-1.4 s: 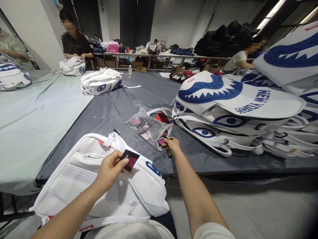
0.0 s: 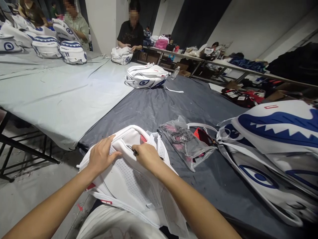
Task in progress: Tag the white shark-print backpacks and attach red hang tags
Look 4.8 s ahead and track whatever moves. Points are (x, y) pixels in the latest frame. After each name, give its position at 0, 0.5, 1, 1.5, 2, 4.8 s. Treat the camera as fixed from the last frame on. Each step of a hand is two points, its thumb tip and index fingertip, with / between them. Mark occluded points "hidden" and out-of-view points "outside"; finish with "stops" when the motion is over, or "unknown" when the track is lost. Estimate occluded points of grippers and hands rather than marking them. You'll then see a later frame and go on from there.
white shark-print backpack: (134, 176) (131, 175) (131, 175) (130, 175) (120, 169) hidden
green-handled tool: (135, 152) (133, 144) (130, 139) (130, 144) (151, 149) hidden
left hand: (122, 151)/(116, 136) (122, 151)/(116, 136) (121, 149)/(115, 135) (120, 149)/(115, 136) (118, 148)/(115, 136) (137, 87)/(135, 80)
right hand: (138, 153)/(134, 154) (132, 147)/(130, 147) (125, 140)/(125, 143) (128, 145)/(126, 144) (131, 148)/(129, 150) unknown

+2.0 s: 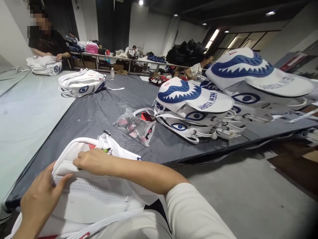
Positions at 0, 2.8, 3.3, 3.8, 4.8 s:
white shark-print backpack: (87, 189) hidden hidden (188, 79) (188, 79)
white shark-print backpack: hidden (90, 81) (87, 85) (84, 147) (78, 171)
green-handled tool: (106, 151) hidden hidden hidden (124, 155)
left hand: (69, 171)/(61, 161) (79, 97)/(73, 90) (86, 103)/(83, 103) (110, 189)/(111, 192) (114, 142)/(107, 140)

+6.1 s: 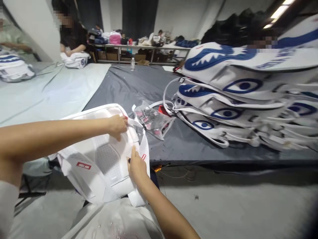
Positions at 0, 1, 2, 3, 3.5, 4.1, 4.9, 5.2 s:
white shark-print backpack: (102, 153) (91, 152) (91, 147) (91, 147) (95, 153) (110, 178) (120, 170) (119, 171)
green-handled tool: (129, 161) (137, 139) (135, 137) (134, 136) (135, 139) (134, 172) (128, 161) (133, 152)
left hand: (119, 140)/(120, 133) (121, 141)/(121, 143) (119, 142)/(119, 145) (119, 140)/(120, 143) (120, 139)/(116, 140) (115, 163)/(106, 158) (116, 148)/(128, 126) (118, 142)/(125, 123)
right hand: (130, 159)/(133, 147) (130, 140)/(134, 133) (125, 137)/(127, 139) (126, 135)/(128, 138) (127, 137)/(129, 138) (122, 161)/(112, 156) (122, 159)/(118, 153) (125, 152)/(124, 142)

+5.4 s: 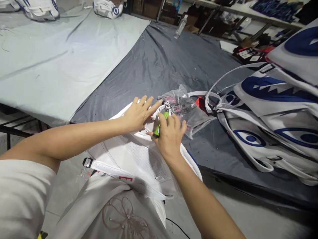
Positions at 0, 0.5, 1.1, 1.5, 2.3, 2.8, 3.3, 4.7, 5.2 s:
white shark-print backpack: (142, 153) (138, 151) (137, 149) (137, 149) (135, 151) (136, 151) (137, 151) (143, 154) (141, 152)
green-handled tool: (160, 125) (169, 127) (157, 134) (154, 136) (155, 135) (155, 136) (151, 136) (152, 126) (132, 101)
left hand: (146, 124)/(161, 101) (144, 124)/(154, 102) (142, 122)/(153, 104) (142, 119)/(152, 104) (142, 119)/(152, 104) (142, 119)/(152, 104) (142, 119)/(152, 104) (126, 122)/(141, 98) (120, 124)/(130, 96)
right hand: (152, 128)/(158, 114) (158, 134)/(167, 114) (153, 136)/(146, 131) (149, 137)/(143, 131) (150, 136)/(144, 130) (149, 133)/(147, 131) (147, 133)/(144, 130) (146, 127)/(143, 115) (127, 119)/(127, 106)

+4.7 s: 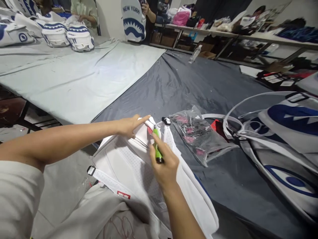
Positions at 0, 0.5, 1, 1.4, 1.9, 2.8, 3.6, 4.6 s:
white shark-print backpack: (147, 173) (145, 172) (145, 171) (145, 173) (144, 173) (145, 173) (132, 170) (139, 160)
green-handled tool: (158, 145) (142, 117) (143, 117) (143, 144) (138, 144) (138, 145) (133, 141) (224, 150)
left hand: (134, 136)/(150, 115) (128, 137)/(141, 113) (128, 135)/(141, 114) (127, 133)/(139, 115) (128, 135)/(140, 115) (128, 135)/(140, 115) (127, 133)/(137, 115) (130, 131)/(136, 115)
right hand: (152, 144)/(150, 132) (135, 134)/(137, 121) (140, 130)/(138, 124) (141, 146)/(139, 143) (136, 144)/(134, 140) (136, 143)/(133, 139) (132, 145)/(128, 141) (218, 147)/(222, 148)

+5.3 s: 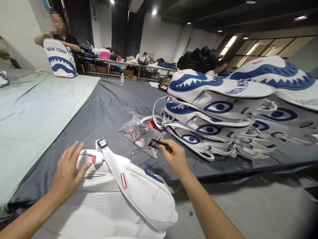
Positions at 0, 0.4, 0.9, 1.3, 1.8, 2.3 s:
white shark-print backpack: (107, 199) (101, 205) stops
green-handled tool: (167, 148) (141, 185) (142, 199) (149, 194) (167, 178) (162, 157)
black and pink card: (155, 143) (126, 181) (123, 217) (131, 202) (155, 160) (157, 147)
black and pink card: (154, 145) (123, 183) (120, 220) (125, 203) (118, 181) (120, 179)
left hand: (90, 161)/(86, 144) (120, 189)/(124, 188) (119, 219)/(120, 209) (127, 201)/(123, 202) (114, 181)/(115, 181) (115, 179)/(117, 179)
right hand: (160, 144)/(159, 144) (129, 181)/(125, 186) (124, 214)/(128, 208) (130, 200)/(141, 203) (155, 158)/(159, 165) (155, 144)/(157, 145)

